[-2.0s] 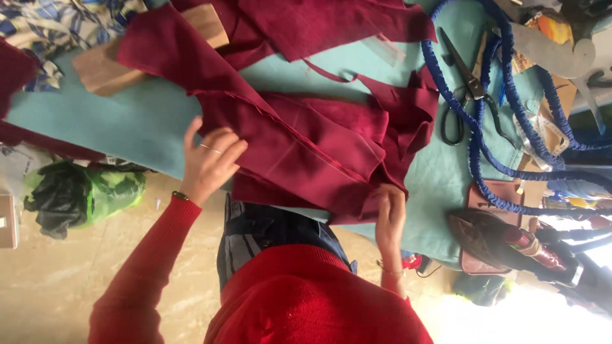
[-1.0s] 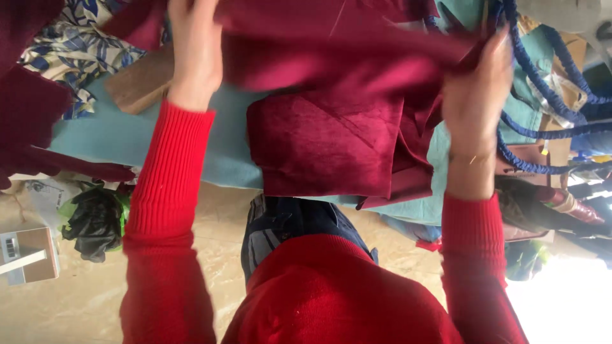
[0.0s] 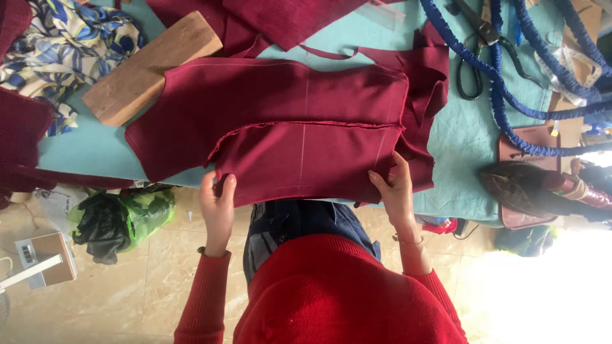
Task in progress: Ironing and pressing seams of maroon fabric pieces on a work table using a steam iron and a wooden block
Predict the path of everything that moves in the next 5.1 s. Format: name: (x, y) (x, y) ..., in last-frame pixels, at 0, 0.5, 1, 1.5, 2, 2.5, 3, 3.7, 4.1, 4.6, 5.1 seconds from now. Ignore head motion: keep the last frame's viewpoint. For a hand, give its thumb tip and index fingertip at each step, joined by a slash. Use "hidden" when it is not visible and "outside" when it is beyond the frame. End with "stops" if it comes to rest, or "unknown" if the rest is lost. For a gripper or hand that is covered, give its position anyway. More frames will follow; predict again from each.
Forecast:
maroon seamed fabric panel: (282, 122) (278, 121) (279, 121) (281, 119) (276, 120) (272, 117) (250, 122) (261, 122) (271, 123) (265, 119) (266, 126)
steam iron: (545, 191) (545, 191) (545, 191) (545, 191) (536, 197) (398, 150) (298, 134) (313, 137) (371, 145) (473, 190) (444, 174)
left hand: (233, 178)/(225, 173) (347, 157)/(339, 128) (364, 156)/(358, 125) (367, 157)/(363, 124) (326, 154)/(301, 122) (309, 150)/(287, 122) (248, 143)/(236, 123) (225, 141)/(221, 125) (220, 137)/(212, 137) (180, 127)/(178, 121) (352, 207)/(344, 184)
right hand: (375, 173)/(394, 152) (409, 128)/(396, 135) (392, 113)/(404, 100) (516, 178)/(547, 164) (520, 195)/(539, 179) (384, 146)/(411, 129) (284, 130)/(313, 111) (300, 138)/(324, 113) (357, 147)/(384, 123) (468, 177)/(498, 166) (433, 170)/(466, 155)

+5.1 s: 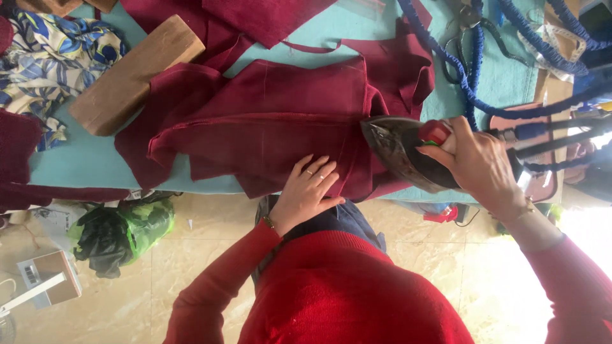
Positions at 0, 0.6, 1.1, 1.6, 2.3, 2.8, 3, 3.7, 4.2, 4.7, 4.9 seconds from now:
maroon seamed fabric panel: (253, 122) (254, 122) (255, 120) (251, 119) (255, 118) (252, 120) (255, 120) (264, 117) (257, 124) (266, 27) (321, 87)
steam iron: (432, 153) (440, 152) (417, 147) (384, 134) (398, 137) (491, 174) (532, 179) (524, 172) stops
left hand: (346, 196)/(336, 175) (357, 153)/(352, 121) (306, 147)/(292, 118) (252, 138)/(234, 113) (256, 140)/(236, 115) (346, 192)/(338, 157) (337, 180)/(340, 160) (316, 175)/(309, 165) (179, 158)/(177, 155) (151, 89)/(132, 82) (252, 150)/(243, 147)
right hand: (423, 152)/(454, 134) (425, 150)/(455, 134) (399, 147)/(427, 130) (362, 136)/(391, 119) (375, 139)/(405, 120) (494, 156)/(502, 144) (530, 162)/(540, 154) (385, 123)/(374, 114) (349, 131)/(349, 117) outside (447, 81)/(448, 71)

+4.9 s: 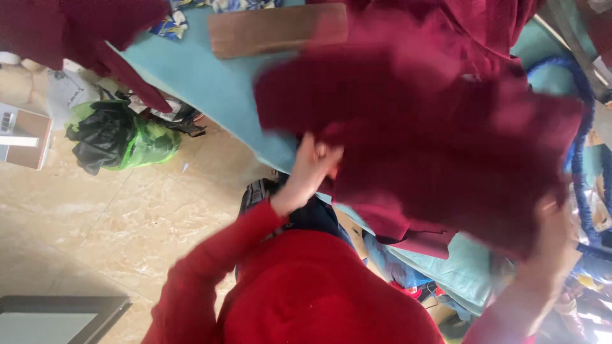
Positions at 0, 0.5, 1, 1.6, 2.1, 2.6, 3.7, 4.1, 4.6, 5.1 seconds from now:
maroon seamed fabric panel: (421, 134) (373, 152) (365, 148) (367, 145) (367, 141) (363, 142) (371, 140) (364, 141) (360, 137) (355, 134)
steam iron: (540, 299) (540, 299) (540, 299) (540, 299) (540, 299) (540, 299) (528, 288) (452, 191) (429, 169) (408, 157)
left hand: (338, 149)/(327, 140) (317, 156)/(306, 148) (297, 128)/(295, 130) (331, 131)/(346, 117) (320, 114)/(329, 92) (376, 166)/(369, 139) (383, 165)/(377, 138) (378, 171)/(375, 141) (357, 160)/(342, 136) (316, 151)/(314, 143)
right hand: (530, 194)/(533, 186) (468, 217)/(469, 212) (447, 169)/(467, 158) (382, 101)/(387, 101) (393, 139)/(408, 116) (425, 198)/(451, 179) (535, 268)/(544, 262) (444, 181)/(468, 168) (415, 164)/(440, 149) (396, 157)/(417, 139)

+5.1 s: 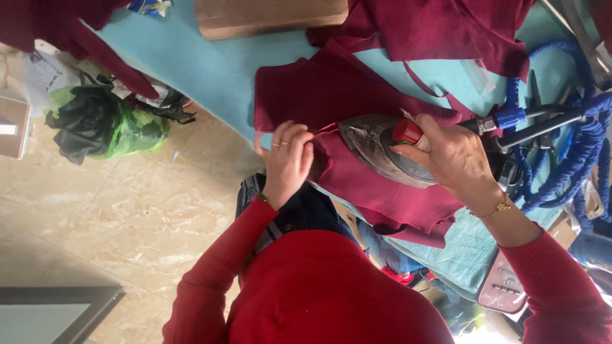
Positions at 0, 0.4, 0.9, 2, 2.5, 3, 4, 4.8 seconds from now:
steam iron: (411, 150) (392, 146) (354, 150) (447, 172) (371, 144) (430, 169) (368, 130) (423, 184)
left hand: (313, 143)/(311, 134) (293, 129)/(293, 123) (261, 126)/(264, 117) (227, 124)/(230, 118) (227, 116)/(230, 109) (340, 91)/(349, 83) (338, 84)/(347, 79) (307, 84)/(312, 84)
right hand: (398, 149)/(420, 130) (387, 145)/(407, 122) (331, 161)/(346, 133) (442, 176)/(468, 152) (330, 152)/(356, 131) (421, 179)/(422, 157) (322, 160)/(353, 136) (413, 201)/(435, 175)

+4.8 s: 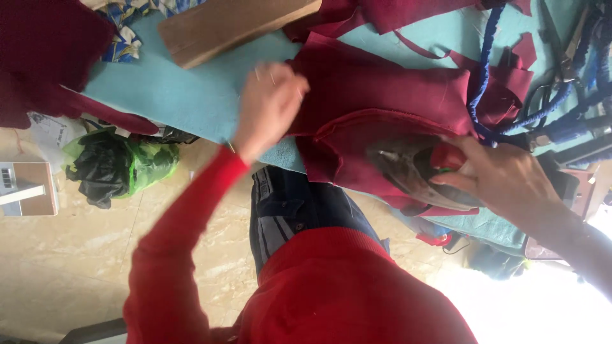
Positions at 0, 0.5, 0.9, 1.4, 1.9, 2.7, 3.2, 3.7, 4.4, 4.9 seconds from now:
steam iron: (449, 174) (435, 133) (403, 136) (382, 152) (461, 213) (608, 234) stops
wooden block: (237, 26) (237, 26) (237, 26) (243, 30) (246, 23) (398, 132) (298, 48) (221, 28) stops
left hand: (300, 88)/(306, 87) (342, 155)/(340, 128) (321, 163)/(315, 144) (254, 29)/outside (264, 31)/outside (386, 151)/(409, 103) (303, 60)/(304, 9) (259, 30)/outside (340, 154)/(347, 127) (342, 155)/(344, 120)
right hand: (440, 182)/(459, 149) (419, 140)/(443, 105) (380, 152)/(411, 119) (335, 170)/(362, 138) (433, 207)/(417, 208) outside (566, 197)/(581, 178) (488, 169)/(494, 163) (465, 166)/(488, 158) (470, 168)/(490, 160)

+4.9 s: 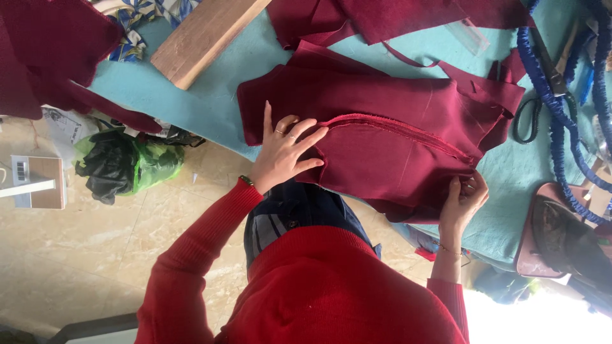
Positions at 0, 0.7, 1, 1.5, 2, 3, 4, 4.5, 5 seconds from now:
maroon seamed fabric panel: (363, 121) (362, 118) (371, 122) (413, 127) (422, 81) (353, 140) (363, 137) (363, 136) (351, 143)
left hand: (326, 161)/(327, 128) (296, 80)/(284, 63) (299, 65)/(295, 65) (290, 43)/(289, 39) (245, 95)/(243, 70) (331, 156)/(333, 125) (348, 200)/(358, 199) (313, 144)/(331, 149) (286, 138)/(301, 143)
right hand: (456, 180)/(475, 174) (482, 162)/(490, 149) (488, 139)/(481, 140) (582, 155)/(576, 168) (582, 193)/(602, 180) (462, 190)/(460, 190) (467, 202)/(470, 187) (449, 205)/(457, 182) (434, 190)/(439, 177)

